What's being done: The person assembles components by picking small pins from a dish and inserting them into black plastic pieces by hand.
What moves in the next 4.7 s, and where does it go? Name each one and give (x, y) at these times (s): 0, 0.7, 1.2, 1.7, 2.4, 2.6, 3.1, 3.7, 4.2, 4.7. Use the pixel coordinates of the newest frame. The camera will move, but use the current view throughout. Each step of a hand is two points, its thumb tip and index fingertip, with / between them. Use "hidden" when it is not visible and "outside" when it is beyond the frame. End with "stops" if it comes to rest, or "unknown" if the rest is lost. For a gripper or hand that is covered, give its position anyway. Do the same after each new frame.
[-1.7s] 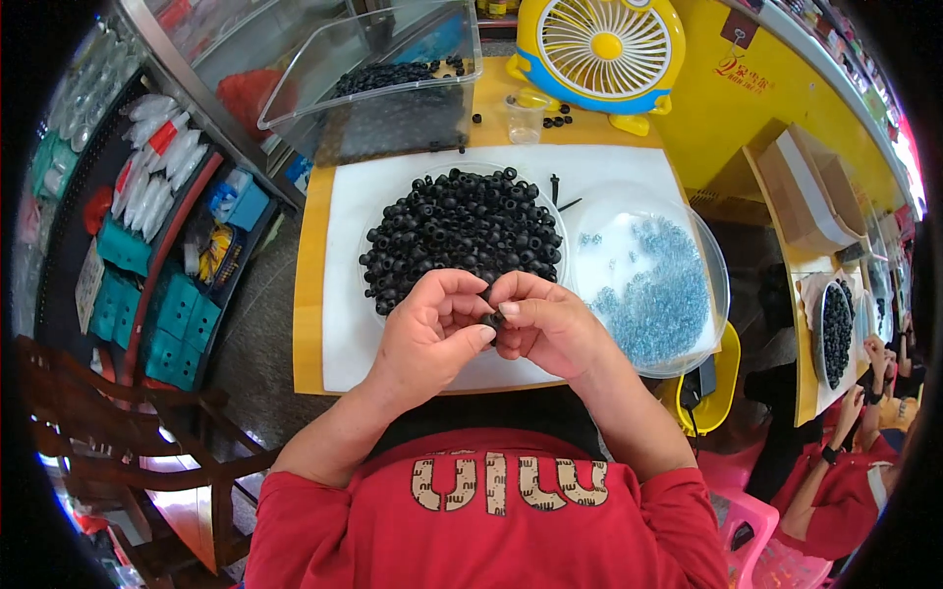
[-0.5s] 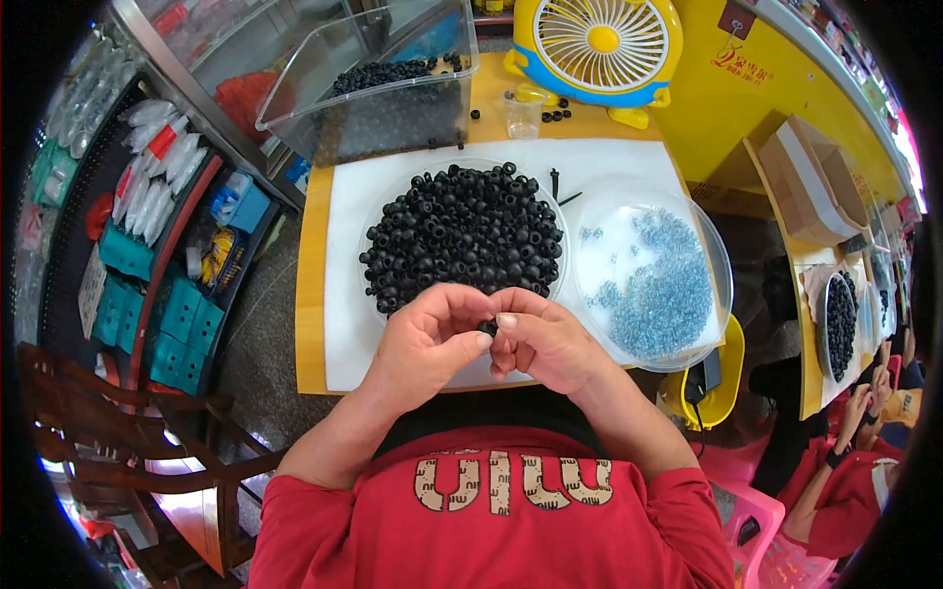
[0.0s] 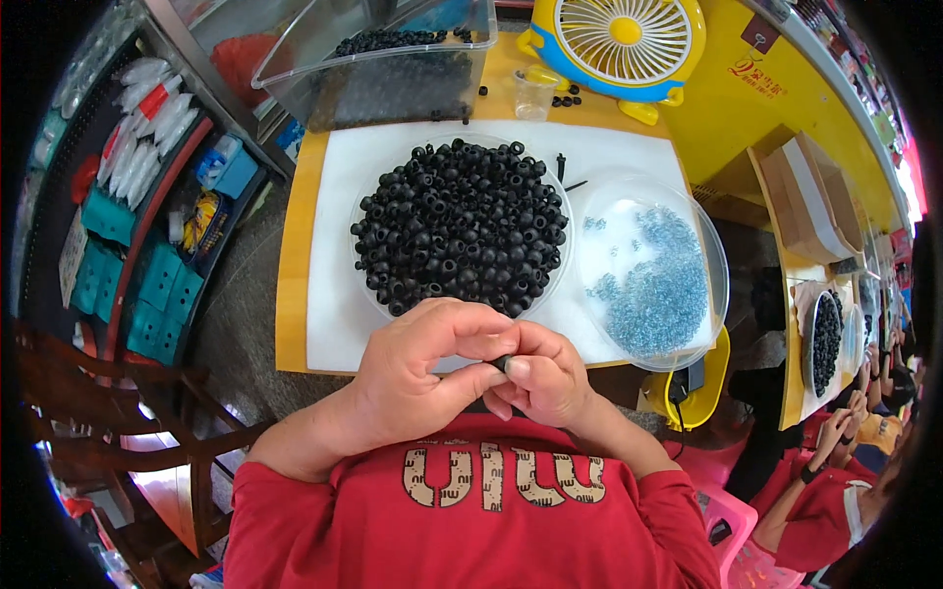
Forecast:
black plastic piece: (501, 364) (492, 342) outside hidden hidden hidden hidden hidden hidden hidden
black plastic piece: hidden hidden hidden hidden hidden hidden (489, 246) (501, 294) (512, 264) (492, 256)
small translucent blue pin: hidden hidden hidden hidden hidden hidden hidden hidden (585, 256) (503, 261)
left hand: (499, 367)/(502, 318) (487, 349)/(487, 283) outside (543, 161)/(550, 154) (506, 181)/(510, 167) (504, 180)/(510, 164) (490, 256)/(506, 226) (500, 296)/(515, 275) (509, 265)/(518, 247) (491, 262)/(499, 232)
right hand: (515, 352)/(496, 357) (513, 324)/(485, 341) (615, 285)/(584, 282) (650, 297)/(636, 290) (601, 284)/(598, 278) (632, 263)/(622, 249) (663, 245)/(656, 232) (623, 253)/(620, 245) (594, 260)/(590, 249) (524, 259)/(518, 250)

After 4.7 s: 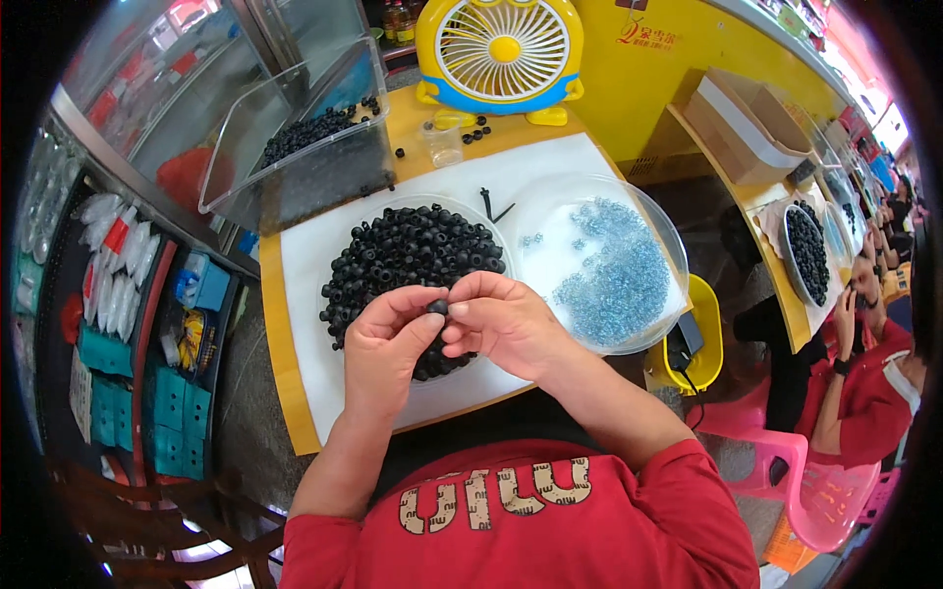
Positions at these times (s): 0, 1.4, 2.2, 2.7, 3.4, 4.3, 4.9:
black plastic piece: (438, 308) (421, 309) (396, 311) (402, 319) (384, 379) (410, 340) (449, 352)
small translucent blue pin: (448, 309) hidden hidden hidden (471, 280) (425, 311) hidden
left hand: (438, 313)/(437, 285) (417, 310)/(420, 289) (395, 311)/(395, 293) (401, 319)/(400, 305) (379, 373)/(382, 365) (406, 342)/(401, 315) (439, 350)/(437, 317)
right hand: (466, 301)/(458, 295) (441, 305)/(440, 299) (417, 304)/(419, 302) (420, 322)/(426, 308) (480, 277)/(475, 268) (439, 308)/(430, 295) (462, 343)/(451, 335)

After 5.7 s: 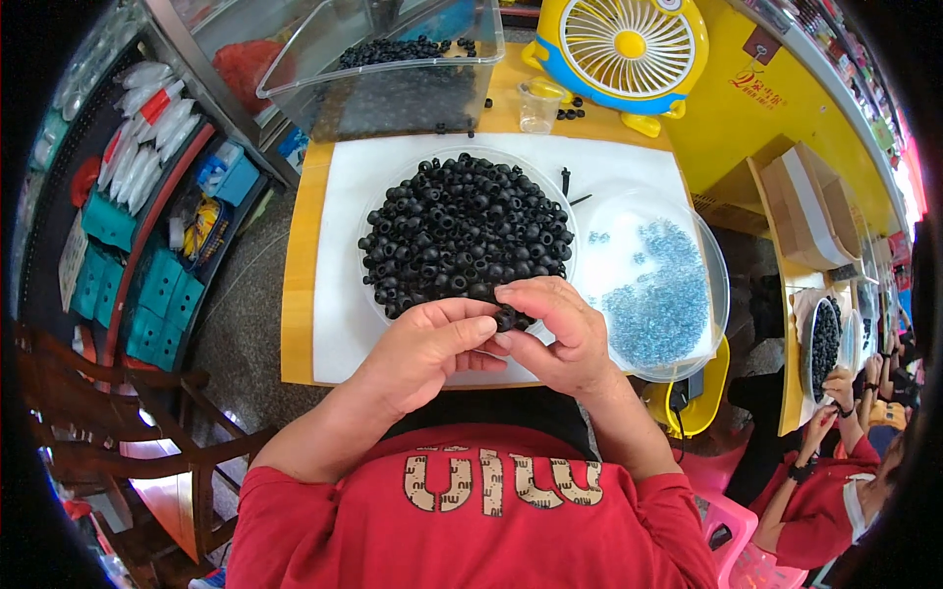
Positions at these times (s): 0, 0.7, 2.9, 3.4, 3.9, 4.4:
black plastic piece: (504, 318) (469, 309) hidden hidden hidden hidden
black plastic piece: hidden hidden (452, 342) (455, 349) (471, 335) (506, 317)
left hand: (491, 314)/(502, 304) (456, 292)/(461, 287) (456, 348)/(463, 326) (457, 353)/(464, 334) (470, 340)/(477, 318) (502, 319)/(505, 292)
right hand: (510, 329)/(511, 290) (518, 331)/(514, 289) (655, 268)/(653, 250) (664, 258)/(653, 249) (620, 255)/(621, 255) (540, 314)/(539, 301)

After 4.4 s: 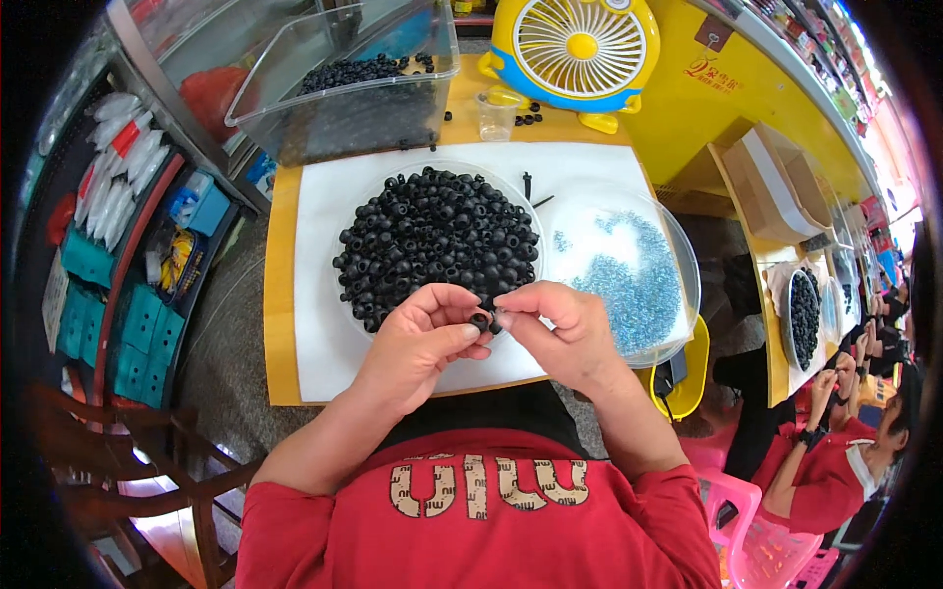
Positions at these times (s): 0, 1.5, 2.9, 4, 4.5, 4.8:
black plastic piece: (480, 321) (386, 318) (487, 329) (499, 337) (505, 339) (497, 345)
left hand: (477, 323)/(477, 297) (388, 319)/(389, 304) (481, 322)/(479, 287) (496, 333)/(483, 288) (499, 336)/(512, 332) (484, 329)/(493, 329)
right hand: (513, 314)/(511, 302) (478, 235)/(473, 225) (502, 322)/(491, 305) (501, 347)/(499, 308) (503, 346)/(507, 316) (506, 349)/(507, 315)

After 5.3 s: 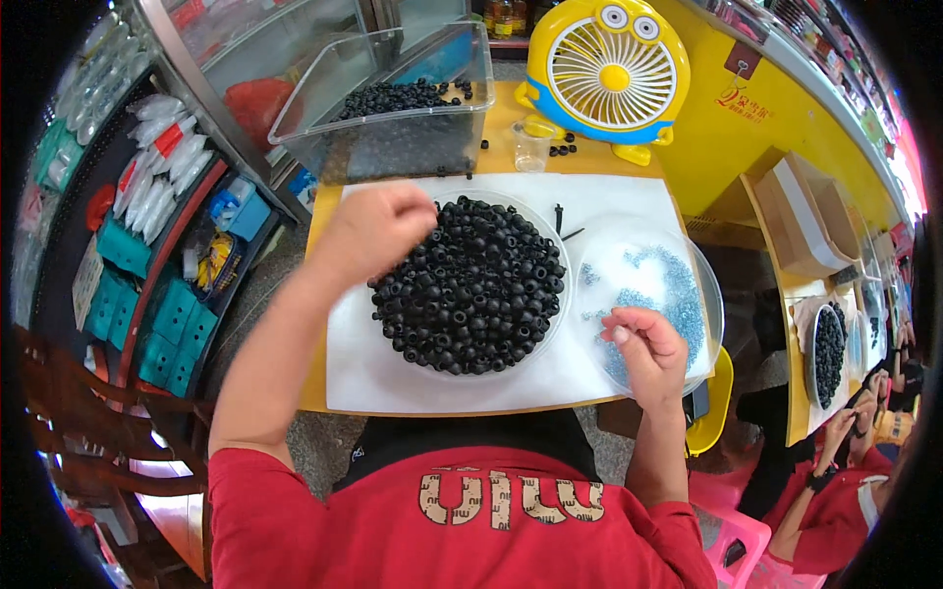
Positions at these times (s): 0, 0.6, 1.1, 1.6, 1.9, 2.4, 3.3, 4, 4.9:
black plastic piece: hidden (453, 271) (485, 324) (464, 322) (465, 323) (449, 318) (504, 348) (451, 342) (455, 343)
left hand: (426, 211)/(428, 199) (458, 273)/(462, 258) (484, 321)/(485, 293) (463, 318)/(462, 288) (463, 321)/(462, 291) (449, 318)/(452, 301) (505, 350)/(506, 317) (454, 344)/(456, 328) (455, 344)/(459, 328)
right hand: (619, 332)/(619, 310) (630, 291)/(629, 280) (510, 329)/(499, 315) (509, 321)/(502, 308) (500, 322)/(490, 311) (611, 280)/(604, 270) (537, 344)/(527, 332) (560, 330)/(554, 308) (511, 304)/(502, 291)

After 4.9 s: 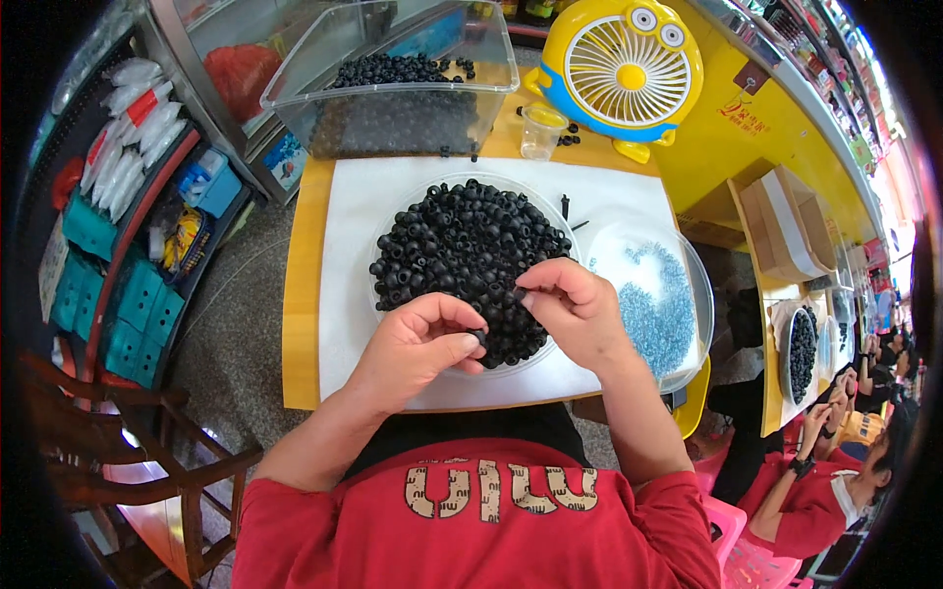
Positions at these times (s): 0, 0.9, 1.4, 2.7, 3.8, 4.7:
black plastic piece: (477, 337) (513, 345) (532, 348) (528, 340) (529, 352) (529, 345)
left hand: (478, 338)/(482, 320) (531, 340)/(531, 331) (534, 352)/(530, 319) (524, 342)/(514, 307) stops
right hand: (533, 297)/(525, 282) (552, 345)/(541, 330) (545, 354)/(548, 338) (535, 352)/(537, 323) (534, 360)/(535, 328) (541, 355)/(540, 329)

